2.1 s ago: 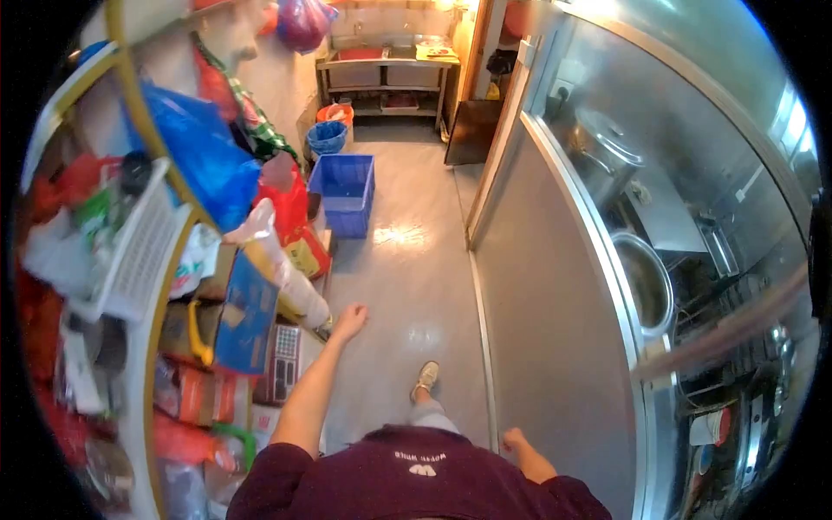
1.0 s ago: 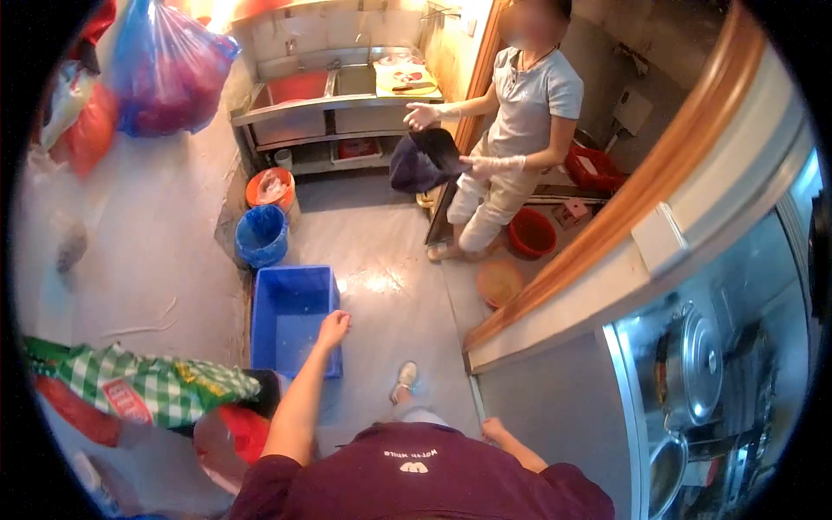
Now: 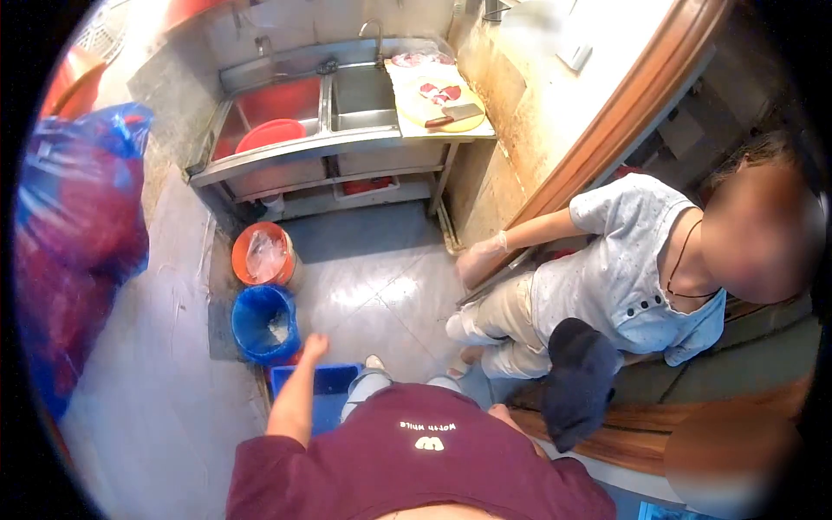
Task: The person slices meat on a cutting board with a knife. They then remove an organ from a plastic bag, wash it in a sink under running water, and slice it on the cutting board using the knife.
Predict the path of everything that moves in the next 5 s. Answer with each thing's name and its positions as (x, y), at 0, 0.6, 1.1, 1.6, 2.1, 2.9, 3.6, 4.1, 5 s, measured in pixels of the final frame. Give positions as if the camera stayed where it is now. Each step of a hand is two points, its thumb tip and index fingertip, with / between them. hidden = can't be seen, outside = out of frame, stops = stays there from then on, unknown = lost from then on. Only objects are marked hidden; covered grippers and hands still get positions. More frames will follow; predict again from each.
steel cleaver with brown handle: (458, 114) (458, 114) (458, 114) (457, 117) (428, 106) (423, 106) (424, 109) (421, 104) (422, 96)
small chunk of red meat: (428, 90) (428, 90) (428, 90) (428, 93) (415, 69) (418, 102) stops
left hand: (326, 334)/(327, 344) (408, 160)/(407, 164) (400, 96)/(402, 101) (423, 94)/(418, 94) (413, 71)/(414, 72) (417, 109)/(423, 105) (418, 109)/(420, 106) stops
right hand: (489, 410)/(486, 413) (428, 276)/(427, 280) (411, 200)/(410, 204) (436, 125)/(455, 127) (430, 116)/(432, 120) (432, 118)/(434, 118) (435, 118)/(437, 119) (433, 112)/(433, 115) (430, 100)/(432, 104)

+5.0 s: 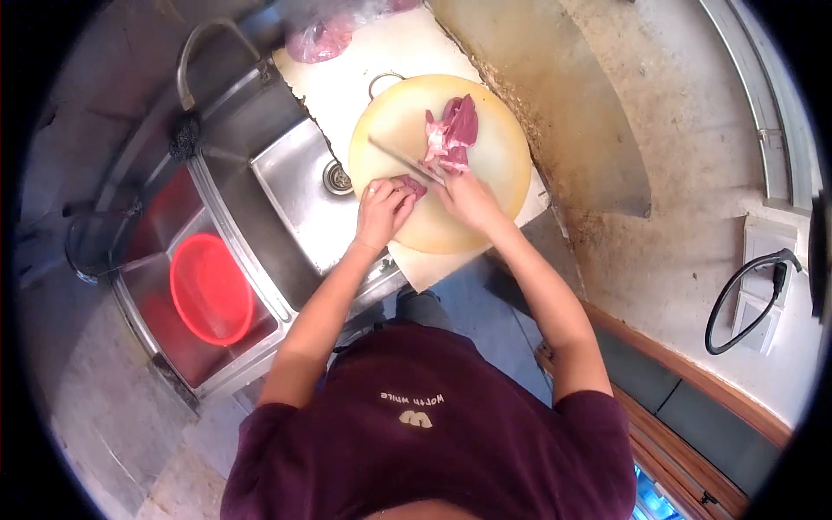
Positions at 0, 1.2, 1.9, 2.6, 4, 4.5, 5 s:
steel cleaver with brown handle: (412, 165) (417, 191) (407, 131) (423, 198) (367, 178) (418, 211) (435, 193)
small chunk of red meat: (407, 186) (401, 192) (398, 187) (394, 198) stops
left hand: (410, 196)/(410, 190) (404, 197)/(403, 192) (402, 197)/(402, 192) (399, 198)/(399, 193) (397, 203)/(398, 195) (395, 205)/(394, 198) (394, 209)/(391, 201)
right hand: (442, 187)/(445, 187) (446, 211)/(450, 208) (432, 158)/(436, 153) (462, 221)/(462, 218) (409, 198)/(411, 198) (456, 235)/(458, 233) (466, 216)/(469, 220)

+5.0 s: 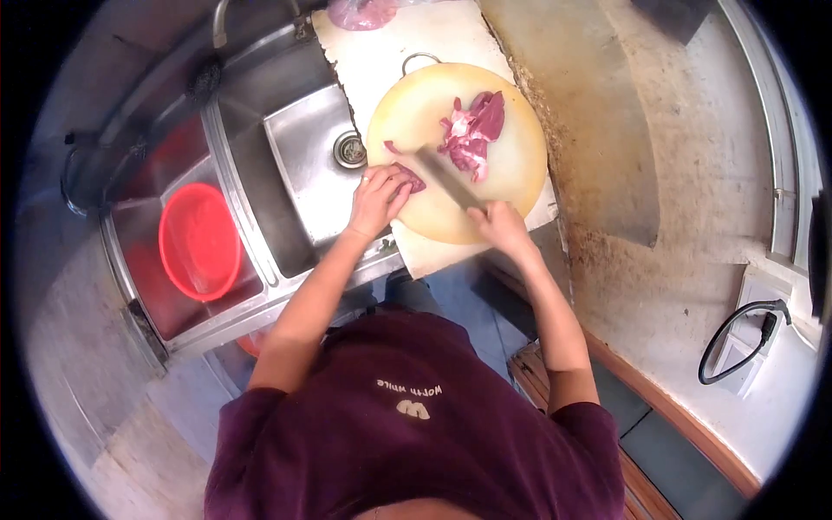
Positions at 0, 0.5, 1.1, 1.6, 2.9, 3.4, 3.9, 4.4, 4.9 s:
steel cleaver with brown handle: (451, 182) (383, 162) (390, 171) (422, 197) (443, 174) (395, 165) (363, 166) (392, 185) (474, 164)
left hand: (407, 190)/(406, 182) (404, 188)/(404, 179) (401, 187)/(398, 178) (395, 187)/(394, 179) (392, 190)/(392, 182) (391, 191)/(393, 183) (386, 192)/(387, 183) (384, 197)/(388, 189) (417, 155)/(417, 145)
right hand: (477, 212)/(478, 216) (425, 192)/(425, 190) (433, 200)/(432, 202) (460, 220)/(462, 223) (466, 202)/(469, 205) (426, 189)/(429, 191) (405, 193)/(412, 192) (428, 209)/(430, 211) (484, 199)/(489, 204)

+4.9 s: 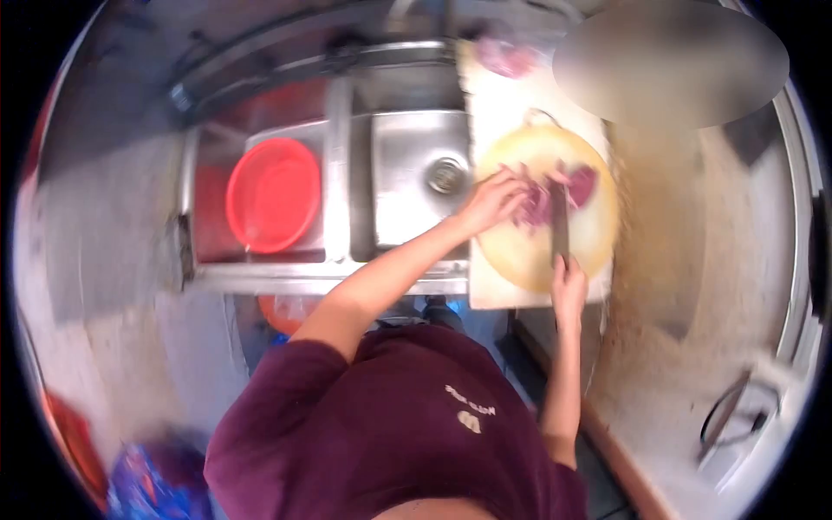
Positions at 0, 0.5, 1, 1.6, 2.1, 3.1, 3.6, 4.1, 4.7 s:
steel cleaver with brown handle: (560, 225) (542, 229) (538, 231) (538, 236) (544, 236) (539, 239) (527, 232) (529, 235) (566, 197)
large chunk of red meat: (582, 183) (582, 183) (582, 183) (582, 183) (582, 183) (582, 183) (582, 183) (587, 187) (552, 139)
pile of meat slices and fatty trimmings: (536, 200) (536, 200) (536, 200) (536, 200) (536, 200) (536, 200) (536, 200) (536, 200) (575, 187)
left hand: (522, 199)/(524, 191) (231, 118)/(238, 117) (260, 82)/(272, 81) (404, 68)/(409, 76) (433, 55)/(449, 68) (436, 57)/(458, 54) (444, 49)/(443, 56) (592, 193)/(589, 179) (565, 140)/(561, 141)
right hand: (559, 257)/(560, 264) (544, 259)/(545, 264) (538, 260)/(543, 267) (539, 261)/(541, 269) (542, 265)/(543, 270) (544, 268)/(546, 269) (535, 268)/(534, 272) (534, 267)/(531, 269) (569, 228)/(567, 233)

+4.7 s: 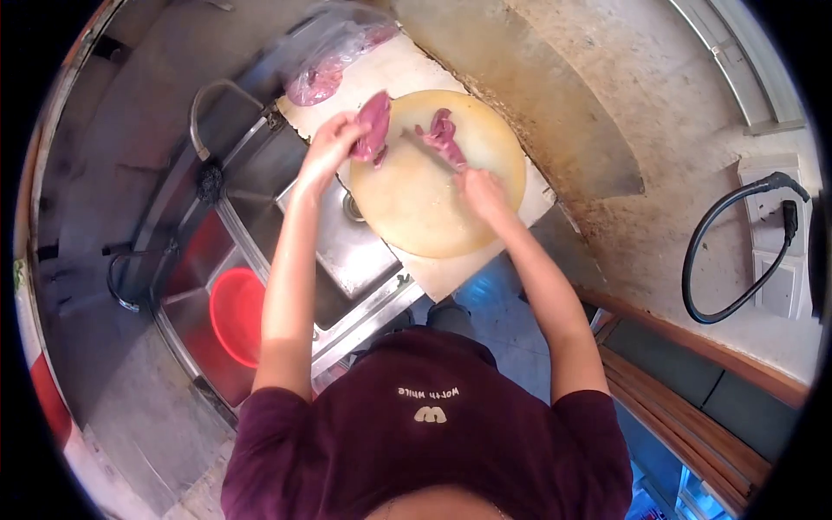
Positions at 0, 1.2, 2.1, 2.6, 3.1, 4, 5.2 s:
steel cleaver with brown handle: (435, 155) (387, 178) (441, 208) (382, 184) (413, 207) (397, 167) (417, 210)
large chunk of red meat: (372, 127) (413, 224) stops
left hand: (370, 123)/(374, 124) (409, 211)/(407, 202) (408, 210)/(407, 203) (408, 210)/(407, 204) (412, 217)/(410, 209) (411, 213)/(410, 208) (413, 222)/(411, 216)
right hand: (457, 179)/(463, 182) (422, 201)/(422, 195) (473, 228)/(477, 227) (418, 198)/(422, 199) (453, 227)/(453, 222) (425, 187)/(431, 186) (449, 222)/(457, 221)

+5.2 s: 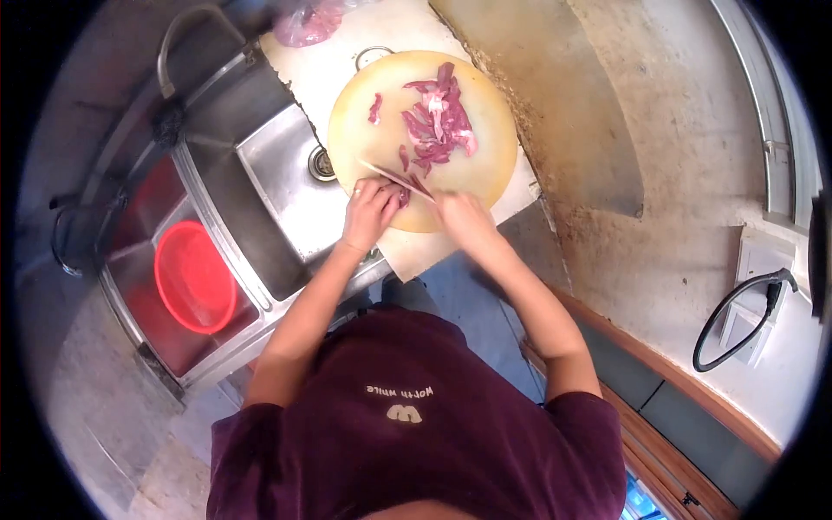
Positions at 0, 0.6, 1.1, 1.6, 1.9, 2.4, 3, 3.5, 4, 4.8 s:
steel cleaver with brown handle: (402, 183) (422, 200) (415, 198) (403, 189) (350, 161) (433, 195) (411, 185) (393, 166) (344, 158) (404, 179)
large chunk of red meat: (398, 194) (392, 200) (392, 197) (392, 196) (386, 204) (393, 200) (381, 185) (386, 175) (370, 180) (378, 178)
left hand: (395, 196)/(394, 189) (392, 195)/(390, 188) (393, 201)/(391, 193) (392, 198)/(389, 188) (392, 200)/(388, 190) (399, 206)/(387, 190) (385, 186)/(385, 176) (383, 181)/(379, 174) stops
right hand: (436, 203)/(443, 202) (453, 220)/(456, 217) (453, 219)/(454, 215) (438, 205)/(443, 204) (388, 177)/(398, 177) (460, 213)/(466, 216) (458, 206)/(460, 206) (437, 178)/(436, 178) (390, 174)/(389, 170) (444, 192)/(443, 188)

